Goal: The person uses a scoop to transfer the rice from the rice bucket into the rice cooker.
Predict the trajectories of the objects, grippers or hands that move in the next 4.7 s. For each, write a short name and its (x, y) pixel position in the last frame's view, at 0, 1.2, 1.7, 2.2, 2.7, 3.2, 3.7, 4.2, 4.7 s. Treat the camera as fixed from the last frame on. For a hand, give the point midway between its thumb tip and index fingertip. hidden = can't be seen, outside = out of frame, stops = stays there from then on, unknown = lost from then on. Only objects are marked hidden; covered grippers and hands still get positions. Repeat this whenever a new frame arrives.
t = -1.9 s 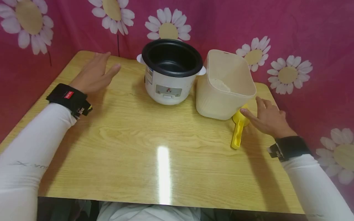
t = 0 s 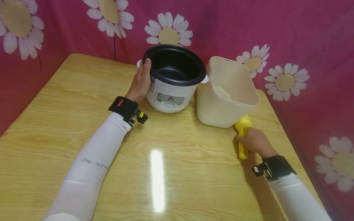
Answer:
yellow plastic scoop: (243, 131) (272, 78) (245, 84) (237, 87) (232, 92) (229, 94) (227, 94) stops
right hand: (240, 139) (278, 96) (254, 94) (243, 94) (238, 94) (235, 101) (231, 102) stops

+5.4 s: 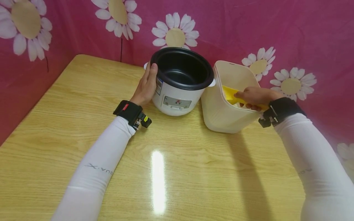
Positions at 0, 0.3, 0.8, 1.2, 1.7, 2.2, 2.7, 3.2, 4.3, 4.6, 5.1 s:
yellow plastic scoop: (233, 96) (235, 94) (237, 90) (237, 88) (240, 86) (242, 86) (242, 86) (243, 81) (235, 72) (225, 68) (211, 64)
right hand: (235, 102) (237, 101) (239, 96) (242, 94) (243, 92) (244, 92) (244, 93) (246, 89) (239, 81) (231, 79) (217, 76)

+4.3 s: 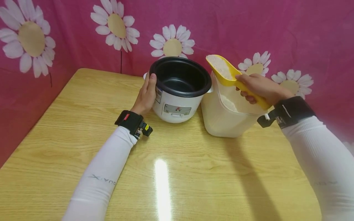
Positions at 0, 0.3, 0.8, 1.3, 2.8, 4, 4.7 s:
yellow plastic scoop: (231, 76) (221, 73) (207, 70) (198, 74) (196, 75) (200, 67) (206, 61)
right hand: (235, 85) (228, 83) (214, 81) (207, 86) (206, 88) (211, 79) (218, 72)

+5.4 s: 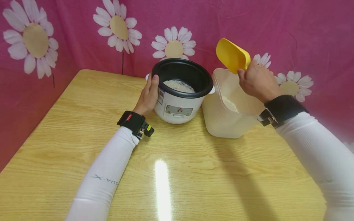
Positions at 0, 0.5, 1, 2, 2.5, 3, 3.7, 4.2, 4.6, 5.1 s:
yellow plastic scoop: (237, 60) (244, 72) (240, 90) (237, 98) (236, 102) (234, 102) (233, 103) (231, 103) stops
right hand: (245, 73) (251, 84) (246, 99) (243, 106) (240, 110) (238, 112) (235, 109) unknown

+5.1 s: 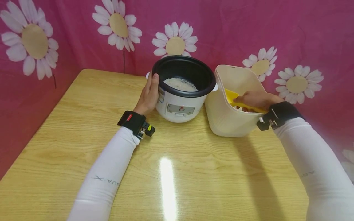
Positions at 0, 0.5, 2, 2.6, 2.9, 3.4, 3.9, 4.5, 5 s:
yellow plastic scoop: (233, 98) (234, 96) (239, 88) (243, 86) (246, 83) (241, 79) (225, 72) (207, 71) (203, 69)
right hand: (234, 105) (234, 102) (242, 96) (247, 93) (249, 92) (245, 89) (231, 83) (215, 85) (212, 84)

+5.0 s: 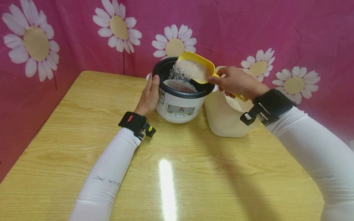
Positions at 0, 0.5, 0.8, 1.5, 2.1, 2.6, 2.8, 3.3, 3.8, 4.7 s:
yellow plastic scoop: (202, 71) (204, 69) (204, 66) (209, 61) (237, 57) (248, 72) (246, 80) (240, 92) (239, 97) (236, 102)
right hand: (211, 85) (211, 81) (212, 78) (219, 73) (243, 73) (254, 85) (253, 90) (244, 100) (242, 105) (237, 109)

